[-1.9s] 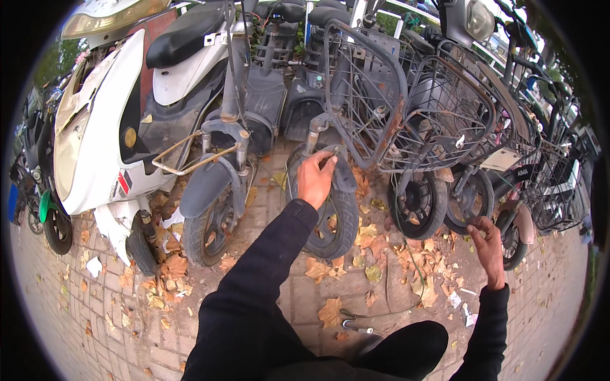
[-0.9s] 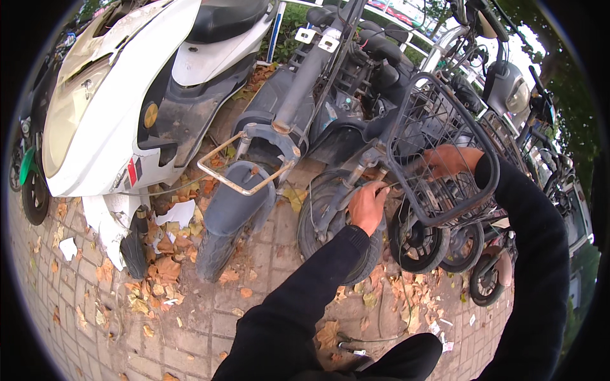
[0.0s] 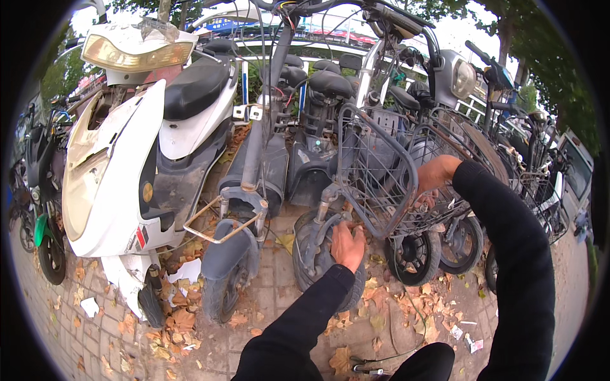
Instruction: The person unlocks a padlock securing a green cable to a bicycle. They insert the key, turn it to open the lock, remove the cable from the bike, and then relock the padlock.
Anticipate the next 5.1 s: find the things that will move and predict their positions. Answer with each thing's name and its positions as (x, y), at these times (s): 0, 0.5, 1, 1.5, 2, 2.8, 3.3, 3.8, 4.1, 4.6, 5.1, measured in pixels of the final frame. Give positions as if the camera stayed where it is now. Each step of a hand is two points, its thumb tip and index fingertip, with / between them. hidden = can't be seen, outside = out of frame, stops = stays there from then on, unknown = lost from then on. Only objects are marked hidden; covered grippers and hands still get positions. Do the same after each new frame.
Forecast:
green cable with looped ends: (367, 221) (366, 222) (349, 220) (357, 210) (396, 238) (402, 223) (406, 224) (387, 216) (375, 210) (380, 201) (393, 207)
left hand: (361, 230)/(354, 227) (358, 233)/(350, 226) (344, 225)/(345, 224) (346, 221)/(346, 220) (342, 217)/(342, 216) (342, 217)/(341, 216) (355, 229)/(352, 227) (341, 228)/(340, 237) (341, 221)/(340, 231) (348, 217)/(348, 216) (354, 213)/(350, 209)
right hand: (419, 203)/(421, 207) (415, 214)/(417, 214) (469, 178)/(468, 173) (435, 234)/(437, 224) (420, 232)/(423, 216) (431, 231)/(432, 224) (439, 233)/(439, 230) (432, 232)/(436, 240) (432, 232)/(438, 239) (443, 221)/(436, 231) (447, 224)/(437, 235)

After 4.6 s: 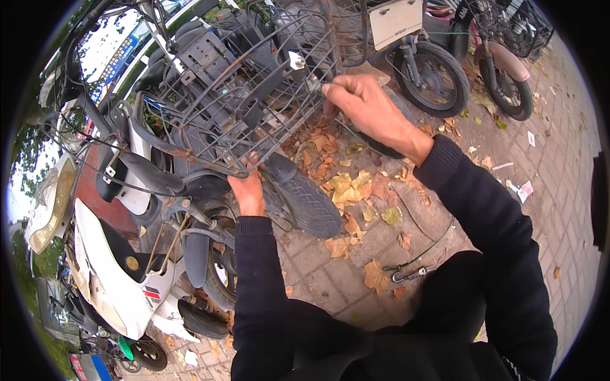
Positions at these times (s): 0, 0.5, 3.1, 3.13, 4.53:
green cable with looped ends: (303, 97) (322, 93) (298, 92) (298, 92) (338, 153)
silver padlock: (403, 277) (403, 277) (400, 269) (398, 267) (262, 240)
bunch of keys: (421, 272) (421, 272) (409, 261) (407, 260) hidden
thin knotted green cord: (451, 221) (451, 221) (457, 188) (456, 187) (386, 263)
left hand: (254, 154)/(256, 150) (252, 147)/(250, 145) (403, 277)/(397, 272) (401, 273)/(395, 269) (252, 224)/(261, 222)
right hand: (330, 86)/(338, 102) (346, 82)/(345, 106) (456, 227)/(458, 227) (455, 227)/(456, 227) (315, 141)/(316, 164)

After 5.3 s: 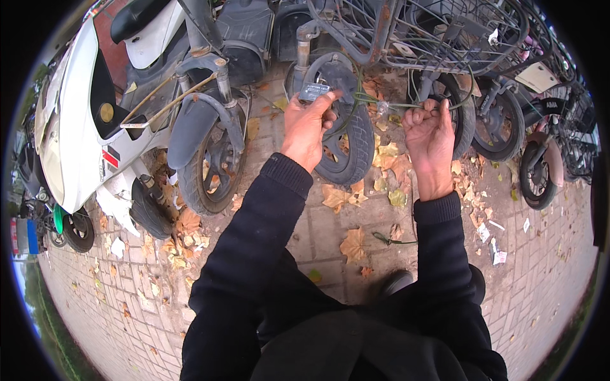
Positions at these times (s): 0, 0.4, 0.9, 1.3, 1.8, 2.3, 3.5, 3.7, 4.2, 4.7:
green cable with looped ends: (391, 105) (389, 109) (389, 116) (396, 117) (389, 119) (387, 116) (387, 113) (381, 125) (370, 116) (383, 123)
silver padlock: (313, 93) (317, 98) (337, 102) (321, 109) (317, 105) (313, 103) (310, 116) (308, 140) (320, 156) (344, 167)
bunch of keys: hidden hidden hidden hidden hidden hidden (291, 110) (289, 133) (291, 166) (326, 185)
left hand: (332, 94)/(328, 94) (334, 97)/(331, 99) (352, 107)/(348, 104) (321, 101)/(328, 101) (312, 92)/(326, 92) (311, 86)/(335, 88) (296, 106)/(308, 105) (291, 130)/(300, 130) (316, 168)/(314, 163) (334, 175)/(343, 180)
right hand: (447, 101)/(429, 109) (440, 103)/(421, 109) (404, 110)/(393, 114) (386, 110)/(380, 108) (384, 108)/(376, 110) (381, 106)/(369, 114) (381, 111)/(371, 120) (367, 126)/(353, 136) (353, 112)/(326, 111) (332, 132)/(330, 135)

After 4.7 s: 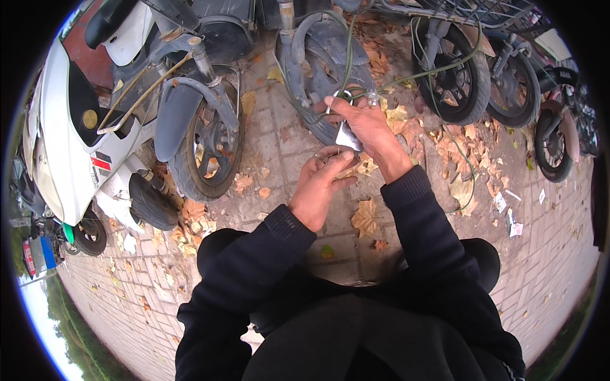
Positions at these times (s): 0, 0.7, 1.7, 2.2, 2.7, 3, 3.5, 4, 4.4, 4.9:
green cable with looped ends: (389, 85) (388, 83) (398, 95) (392, 98) (393, 91) (380, 86) (391, 90) (391, 92) (390, 89) (388, 86)
silver padlock: (348, 137) (349, 134) (361, 131) (345, 133) (352, 131) (341, 134) (351, 126) (350, 119) stops
bunch of keys: (329, 158) (342, 154) (348, 166) (351, 173) (355, 166) (348, 164) (360, 159) (361, 152) stops
left hand: (336, 147)/(347, 152) (321, 93)/(361, 113) (339, 86)/(368, 104) (334, 100)/(353, 112) (366, 117)/(351, 125) (349, 101)/(331, 90) (362, 104)/(350, 101) (358, 142)/(347, 91) (348, 136)/(351, 95) (346, 136)/(349, 91)
right hand: (330, 98)/(328, 102) (341, 89)/(327, 110) (357, 143)/(369, 125) (350, 136)/(343, 121) (349, 134)/(342, 123) (344, 138)/(339, 129) (356, 127)/(345, 125) (355, 119)/(346, 114) (355, 128)/(343, 132) (352, 137)/(352, 141)

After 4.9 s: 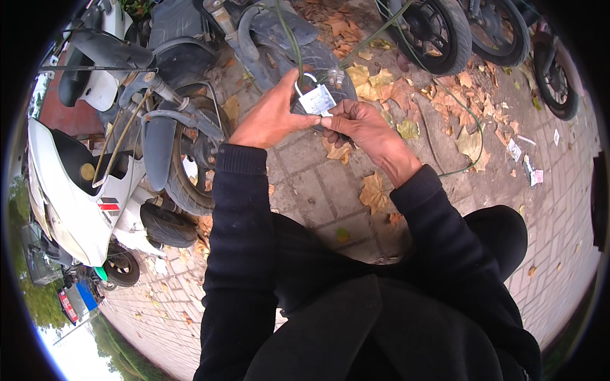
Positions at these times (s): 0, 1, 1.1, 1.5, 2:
green cable with looped ends: (351, 54) (342, 48) (345, 48) (341, 47) (353, 40)
silver padlock: (316, 99) (314, 100) (314, 99) (305, 89) (312, 82)
bunch of keys: (335, 133) (331, 120) (332, 117) (366, 144) hidden
left hand: (318, 119)/(310, 72) (334, 107)/(309, 73) (334, 107)/(309, 74) (324, 95)/(301, 67) (309, 99)/(286, 75)
right hand: (324, 119)/(327, 123) (316, 118)/(322, 120) (320, 118)/(326, 120) (368, 149)/(368, 148) (448, 180)/(445, 168)

